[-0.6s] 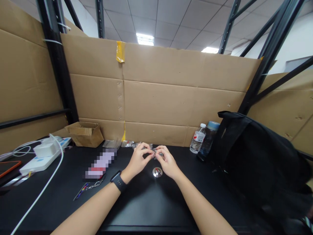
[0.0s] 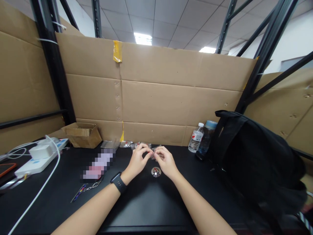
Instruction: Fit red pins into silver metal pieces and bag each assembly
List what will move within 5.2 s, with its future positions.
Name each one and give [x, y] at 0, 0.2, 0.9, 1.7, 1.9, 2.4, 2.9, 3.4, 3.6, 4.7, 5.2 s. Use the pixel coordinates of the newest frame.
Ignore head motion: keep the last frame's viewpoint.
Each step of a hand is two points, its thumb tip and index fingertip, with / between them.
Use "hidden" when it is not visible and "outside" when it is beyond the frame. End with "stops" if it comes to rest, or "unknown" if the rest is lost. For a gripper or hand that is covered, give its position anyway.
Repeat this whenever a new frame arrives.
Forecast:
silver metal disc: [156, 172] [156, 172] [156, 172] [156, 172] [156, 172] [156, 172] [156, 172] [156, 172] [156, 172] [157, 172] [156, 164]
silver metal disc: [154, 154] [154, 155] [157, 154] [154, 153] [154, 154] [154, 155] [153, 155] [154, 155] [153, 155] [151, 167] [151, 160]
red pin: [151, 153] [153, 154] [151, 152] [149, 152] [150, 152] [151, 154] [150, 154] [151, 155] [150, 160] [150, 164] [150, 158]
left hand: [152, 152]/[153, 154] [153, 153]/[153, 155] [150, 152]/[151, 153] [151, 152]/[152, 151] [152, 153]/[153, 152] [151, 153]/[152, 154] [151, 153]/[152, 154] [152, 154]/[152, 154] [151, 151]/[152, 151] [150, 164]/[149, 167] [149, 162]/[149, 165]
right hand: [154, 154]/[153, 156] [153, 156]/[152, 155] [151, 159]/[152, 151] [153, 161]/[157, 148] [153, 161]/[157, 148] [151, 162]/[154, 150] [151, 163]/[154, 155] [154, 155]/[153, 157] [155, 158]/[153, 160] [160, 171]/[157, 172] [161, 162]/[160, 163]

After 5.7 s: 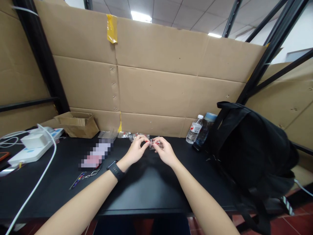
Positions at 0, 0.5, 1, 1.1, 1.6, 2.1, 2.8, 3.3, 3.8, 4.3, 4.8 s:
silver metal disc: [153, 144] [153, 146] [161, 140] [162, 140] [169, 138] [168, 138] [168, 141] [165, 155] [157, 156] [154, 157] [154, 155]
silver metal disc: [151, 144] [152, 146] [160, 140] [161, 140] [168, 138] [167, 138] [167, 141] [164, 155] [157, 157] [154, 158] [154, 156]
small clear plastic bag: hidden hidden [155, 146] [155, 146] [158, 151] [157, 152] [158, 153] [156, 153] [155, 151] [155, 159] [155, 158]
left hand: [149, 142]/[150, 144] [151, 145]/[151, 145] [152, 156]/[156, 145] [153, 158]/[156, 146] [157, 161]/[159, 150] [157, 162]/[157, 159] [155, 165]/[159, 161] [152, 169]/[159, 163] [151, 170]/[160, 165] [146, 168]/[156, 168] [150, 158]/[150, 156]
right hand: [154, 144]/[154, 145] [154, 145]/[152, 140] [161, 142]/[161, 135] [161, 141]/[162, 135] [167, 139]/[170, 133] [167, 140]/[169, 133] [164, 144]/[165, 137] [162, 163]/[164, 158] [160, 160]/[159, 157] [156, 151]/[158, 149] [160, 156]/[158, 152]

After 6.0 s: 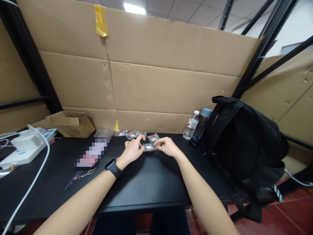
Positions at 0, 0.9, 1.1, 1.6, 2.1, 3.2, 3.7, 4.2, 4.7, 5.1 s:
small clear plastic bag: [150, 148] [149, 150] [150, 147] [160, 139] [171, 139] [163, 135] stops
small clear plastic bag: hidden hidden hidden [103, 135] [103, 135] hidden [106, 133] [125, 124] [144, 141] [144, 141]
left hand: [143, 147]/[145, 142] [147, 153]/[148, 150] [147, 148]/[148, 149] [150, 151]/[150, 149] [155, 145]/[157, 139] unknown
right hand: [157, 148]/[153, 145] [152, 151]/[150, 150] [151, 148]/[151, 149] [161, 140]/[162, 139] [175, 139]/[175, 135] [166, 141]/[163, 138] [166, 142]/[164, 140] [166, 143]/[164, 141] [166, 152]/[163, 145] [166, 152]/[162, 146]

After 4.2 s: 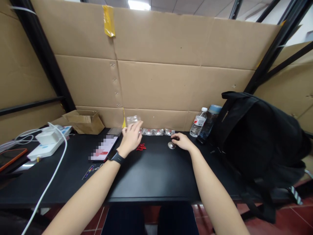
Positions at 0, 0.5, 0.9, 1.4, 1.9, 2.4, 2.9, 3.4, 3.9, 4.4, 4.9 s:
small clear plastic bag: [133, 121] [152, 138] stops
silver metal disc: [172, 145] [171, 145] [171, 145] [171, 144] [171, 145] [172, 145] [166, 141] [155, 139] [153, 140] stops
red pin: hidden hidden hidden hidden hidden hidden [143, 136] [151, 139] [151, 140] [153, 140] [154, 142]
left hand: [140, 132]/[142, 122] [142, 144]/[142, 143] [143, 145]/[142, 146] [142, 142]/[143, 143] [143, 141]/[143, 145] [133, 139]/[134, 140] [143, 135]/[143, 137] [152, 140]/[151, 139] [152, 140]/[153, 140] [153, 140]/[153, 141] [152, 137]/[153, 135]
right hand: [173, 141]/[171, 138] [172, 150]/[169, 143] [173, 149]/[169, 143] [173, 149]/[170, 143] [173, 149]/[169, 143] [173, 149]/[169, 143] [166, 148]/[163, 138] [156, 145]/[156, 136] [153, 146]/[154, 136] [156, 140]/[156, 140] [156, 142]/[156, 145]

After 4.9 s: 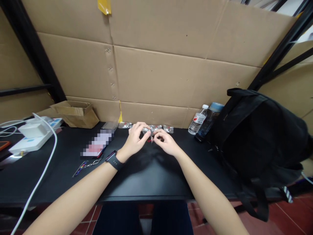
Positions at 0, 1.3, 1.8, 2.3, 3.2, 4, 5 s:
silver metal disc: [152, 139] [158, 151] stops
silver metal disc: hidden [170, 142] [170, 142] [168, 139] [157, 135] [153, 134] [152, 135]
red pin: [152, 139] [159, 149] stops
red pin: hidden hidden [135, 138] [140, 135] [147, 134] stops
left hand: [150, 134]/[151, 131] [136, 140]/[139, 141] [134, 137]/[134, 140] [140, 135]/[138, 136] [149, 135]/[148, 133] [150, 133]/[151, 133] [150, 134]/[151, 134]
right hand: [154, 139]/[154, 142] [172, 147]/[168, 140] [172, 147]/[168, 141] [170, 144]/[167, 138] [157, 140]/[157, 132] [153, 141]/[155, 131] [151, 142]/[154, 131]

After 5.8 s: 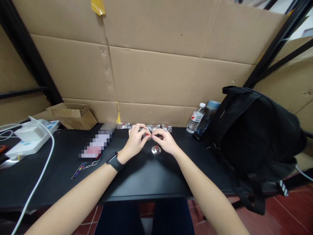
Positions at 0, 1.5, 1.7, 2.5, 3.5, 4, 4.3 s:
silver metal disc: [156, 150] [155, 150] [155, 150] [153, 136] [153, 137] [165, 128] [163, 139]
silver metal disc: [151, 135] [147, 146] [147, 147] [148, 136] [152, 137] [164, 128] [162, 140]
red pin: [157, 148] [156, 146] [157, 146] [155, 135] [154, 136] [166, 128] [164, 138]
red pin: [148, 134] [147, 142] [148, 143] [146, 135] [151, 136] hidden hidden
left hand: [150, 136]/[150, 136] [148, 143]/[147, 144] [147, 143]/[147, 144] [147, 135]/[146, 136] [148, 139]/[148, 137] [149, 145]/[152, 141] [151, 153]/[156, 149]
right hand: [152, 137]/[152, 138] [156, 148]/[154, 145] [159, 149]/[156, 150] [156, 136]/[155, 137] [154, 135]/[153, 130] [163, 132]/[164, 124] [163, 144]/[162, 138]

